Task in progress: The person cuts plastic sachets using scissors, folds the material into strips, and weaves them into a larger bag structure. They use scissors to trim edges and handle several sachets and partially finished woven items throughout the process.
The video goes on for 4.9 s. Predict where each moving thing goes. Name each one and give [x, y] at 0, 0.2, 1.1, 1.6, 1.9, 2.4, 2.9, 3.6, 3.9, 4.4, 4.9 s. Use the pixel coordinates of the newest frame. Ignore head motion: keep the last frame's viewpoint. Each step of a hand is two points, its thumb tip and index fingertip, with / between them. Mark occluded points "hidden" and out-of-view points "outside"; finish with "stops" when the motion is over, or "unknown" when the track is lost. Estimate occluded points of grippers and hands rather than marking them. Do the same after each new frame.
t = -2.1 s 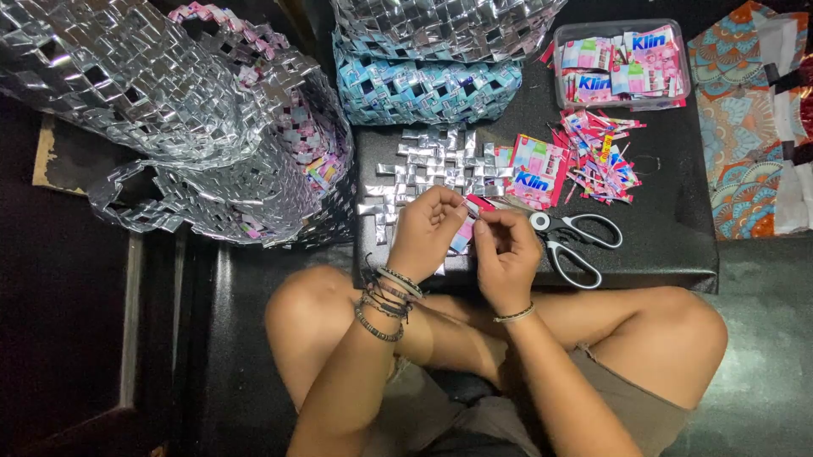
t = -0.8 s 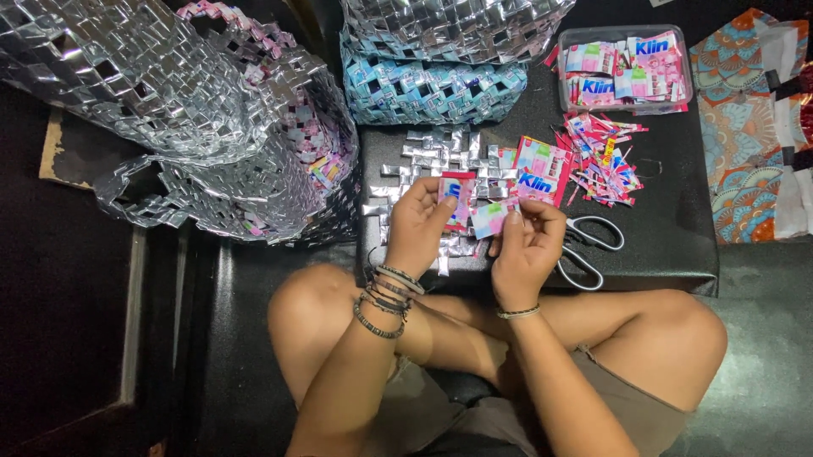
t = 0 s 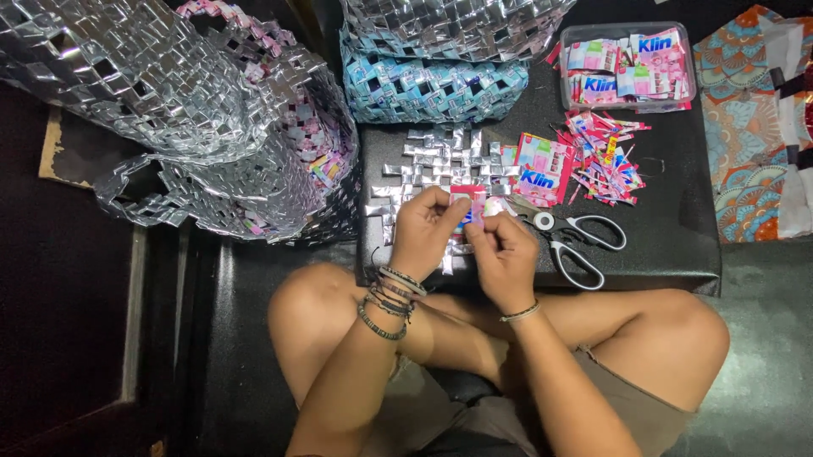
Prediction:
black and white scissors: [563, 232] [563, 232] [563, 232] [563, 232] [563, 232] [563, 232] [555, 231] [564, 238] [586, 244] [537, 263] [537, 261]
pink sachet half with Klin logo: [467, 207] [469, 213] [473, 214] [483, 216] [492, 205] [474, 213] [466, 205] [466, 217] [468, 217] [468, 221] [469, 225]
left hand: [465, 202]/[459, 216] [470, 209]/[466, 221] [468, 205]/[462, 224] [476, 208]/[468, 218] [474, 206]/[465, 202] [484, 217]/[484, 234] [469, 209]/[478, 203] [476, 216]/[475, 227] [473, 219]/[465, 232] [473, 225]/[481, 224] [478, 229]/[482, 231]
right hand: [469, 223]/[473, 237] [482, 218]/[481, 244] [491, 218]/[487, 219] [480, 225]/[482, 247] [490, 218]/[485, 247] [476, 234]/[474, 250] [551, 247]/[557, 222] [578, 273]/[588, 229] [590, 283]/[596, 242] [545, 304]/[537, 254] [544, 300]/[536, 254]

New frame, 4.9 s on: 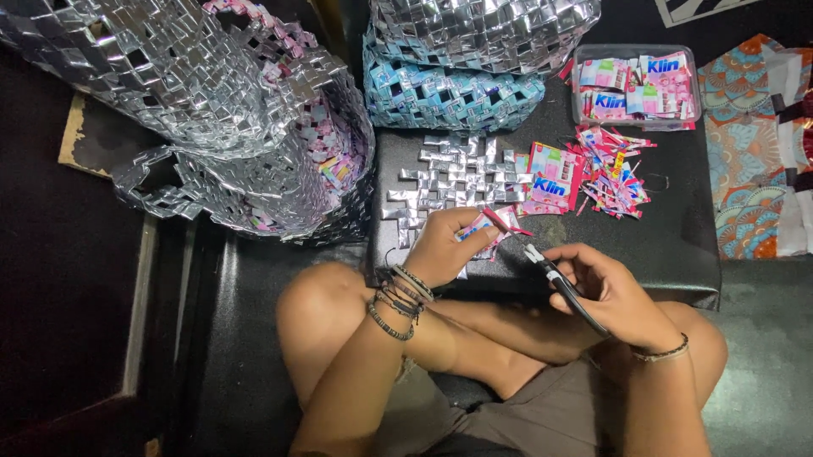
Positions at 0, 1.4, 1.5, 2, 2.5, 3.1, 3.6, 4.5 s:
black and white scissors: [547, 268] [542, 269] [542, 269] [575, 249] [579, 234] stops
pink sachet half with Klin logo: [481, 230] [483, 233] [481, 233] [482, 232] [489, 226] [503, 221] [502, 228] [488, 222]
thin red sachet strip: hidden [497, 222] [496, 222] [511, 178] [526, 137] stops
left hand: [491, 234]/[495, 236] [499, 233]/[482, 259] [498, 233]/[479, 259] [493, 234]/[488, 245] [492, 235]/[497, 234] [486, 233]/[514, 223] [483, 235]/[513, 221] [490, 223]/[494, 230]
right hand: [553, 306]/[545, 261] [546, 299]/[542, 259] [545, 300]/[541, 261] [571, 284]/[580, 240] [584, 263]/[593, 237] [522, 240]/[527, 231] [512, 255]/[505, 248] [578, 271]/[594, 239]

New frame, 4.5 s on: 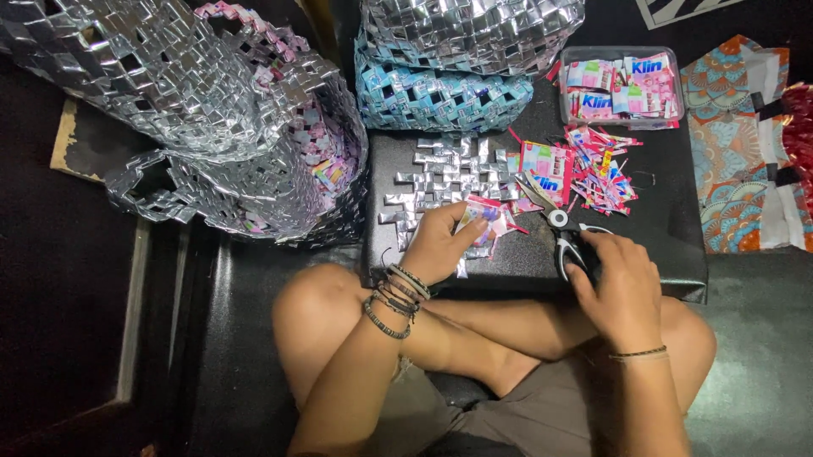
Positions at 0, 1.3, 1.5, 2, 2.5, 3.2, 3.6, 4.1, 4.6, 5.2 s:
black and white scissors: [569, 230] [549, 262] [546, 262] [546, 262] [546, 261] [548, 259] [549, 257] [562, 240] [568, 235] [568, 235]
pink sachet half with Klin logo: [480, 221] [479, 230] [479, 231] [477, 232] [479, 233] [482, 235] [483, 233] [486, 226] [494, 215] [500, 225]
thin red sachet strip: hidden hidden hidden hidden hidden [495, 222] [496, 221] [467, 152] stops
left hand: [482, 222]/[486, 229] [486, 235]/[487, 240] [486, 237]/[485, 246] [486, 240]/[486, 246] [486, 240]/[488, 243] [489, 240]/[483, 244] [487, 240]/[485, 246] [488, 235]/[493, 236] [483, 228]/[500, 225] [478, 232]/[509, 226]
right hand: [569, 269]/[584, 237] [558, 299]/[545, 254] [553, 299]/[543, 256] [554, 296]/[543, 255] [554, 292]/[543, 255] [556, 288]/[544, 256] [554, 284]/[545, 256] [578, 274]/[580, 231] [513, 244]/[509, 226] [515, 233]/[525, 235]

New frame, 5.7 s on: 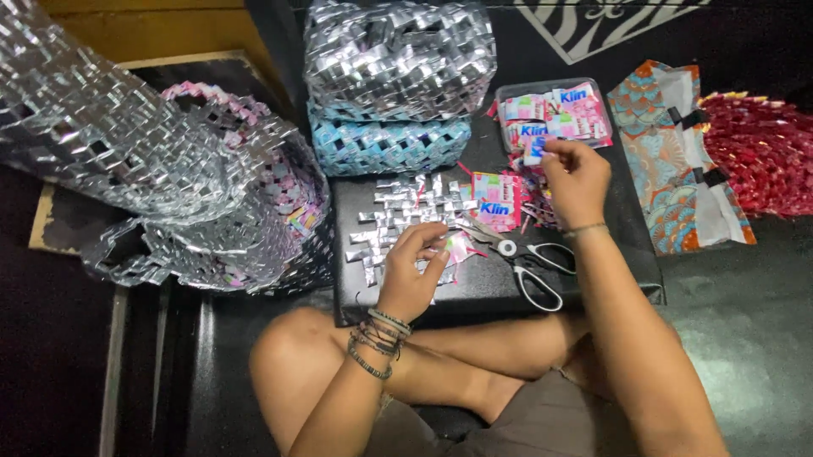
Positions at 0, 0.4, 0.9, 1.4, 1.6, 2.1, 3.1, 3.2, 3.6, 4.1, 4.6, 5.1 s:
black and white scissors: [521, 256] [521, 256] [521, 256] [523, 259] [531, 260] [546, 260] stops
pink sachet half with Klin logo: [535, 150] [539, 128] stops
pink sachet half with green patch: [457, 248] [457, 248] [457, 248] [452, 251] [451, 249] [443, 249] [410, 241] [412, 240] [414, 239] [413, 256] stops
whole pink Klin sachet: [495, 199] [495, 199] [495, 199] [495, 199] [495, 199] [495, 199] [493, 197] [495, 200] [536, 196] [497, 223] [453, 240] [445, 232]
left hand: [446, 250]/[447, 229] [462, 261]/[464, 244] [445, 248]/[451, 239] [450, 266]/[448, 243] [445, 264]/[447, 240] [433, 257]/[443, 233] [404, 241]/[410, 230] [406, 242]/[410, 229] [407, 241]/[412, 224] [422, 238]/[426, 235] [431, 244]/[430, 258] [427, 253]/[426, 273]
right hand: [546, 160]/[546, 146] [541, 151]/[541, 132] [533, 192]/[534, 170] [518, 272]/[517, 249] [529, 272]/[527, 253] [537, 266]/[535, 248] [492, 222]/[491, 167] [500, 210]/[501, 174] [551, 199]/[554, 181] [514, 222]/[520, 195] [453, 241]/[473, 205] [423, 252]/[423, 245]

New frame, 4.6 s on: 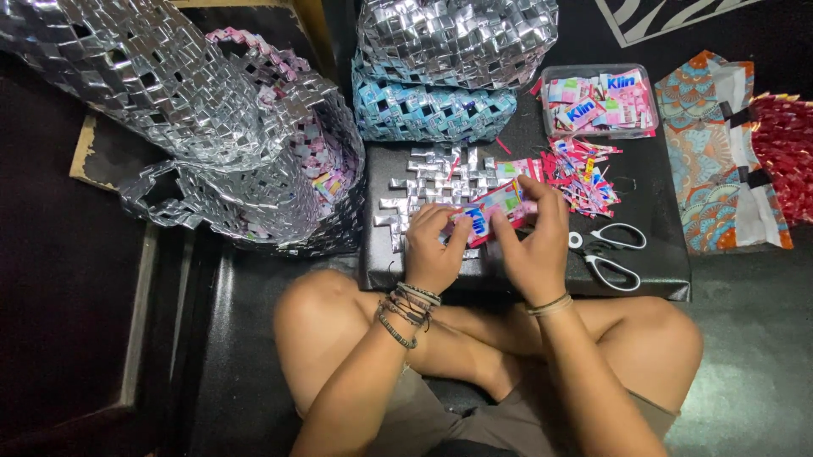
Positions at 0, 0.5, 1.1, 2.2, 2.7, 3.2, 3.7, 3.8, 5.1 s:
whole pink Klin sachet: [490, 213] [483, 205] [484, 214] [453, 196] [423, 190] [426, 186] [429, 192] stops
thin red sachet strip: hidden hidden hidden [483, 231] [482, 238] [565, 197] hidden hidden hidden
thin red sachet strip: [488, 247] [488, 247] [488, 247] [488, 247] [488, 247] [488, 247] [488, 247] [488, 247] [596, 179]
left hand: [469, 215]/[465, 230] [463, 224]/[460, 243] [463, 217]/[457, 239] [422, 213]/[438, 213] [391, 213]/[405, 208] [393, 210]/[408, 209] [392, 214]/[410, 215] [391, 214]/[408, 214] [398, 209]/[413, 222]
right hand: [490, 214]/[517, 178] [459, 222]/[460, 215] [508, 198]/[507, 197] [488, 254]/[498, 241] [487, 243]/[492, 239] [576, 203]/[580, 200] [577, 198]/[587, 205] [550, 204]/[554, 205] [608, 186]/[605, 174]

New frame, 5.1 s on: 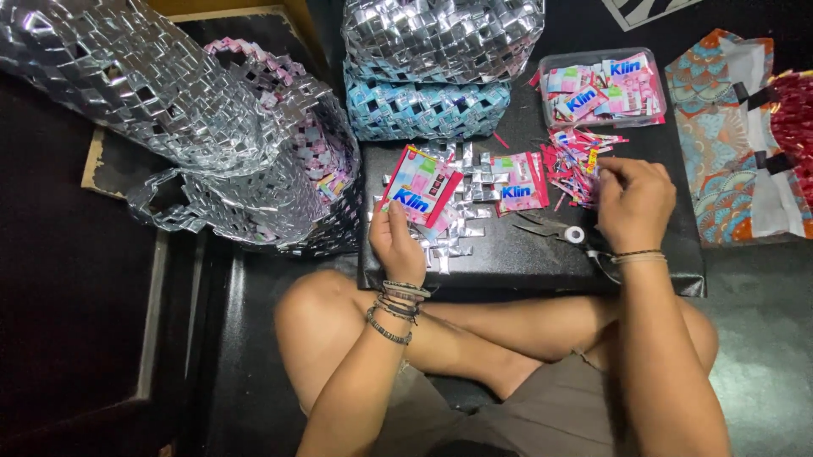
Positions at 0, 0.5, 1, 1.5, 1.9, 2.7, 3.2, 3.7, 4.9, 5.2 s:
whole pink Klin sachet: [422, 188] [411, 186] [410, 187] [415, 188] [423, 189] [421, 189] [424, 191] [430, 193] [452, 224] [453, 222]
thin red sachet strip: hidden hidden hidden [476, 168] [594, 158] hidden hidden hidden hidden hidden
left hand: [394, 207]/[409, 220] [381, 209]/[396, 203] [380, 207]/[394, 203] [382, 206]/[401, 208] [391, 206]/[408, 221] [387, 202]/[406, 211] [390, 200]/[406, 216] [399, 200]/[414, 220] [429, 206]/[430, 233] [430, 208]/[431, 231]
right hand: [607, 176]/[605, 165] [532, 186]/[532, 182] [453, 176]/[446, 159] [482, 173]/[479, 169] [610, 173]/[602, 160] [498, 148]/[511, 146] [508, 141]/[520, 150] [530, 148]/[538, 147] [471, 211]/[474, 203] [467, 217]/[478, 222]

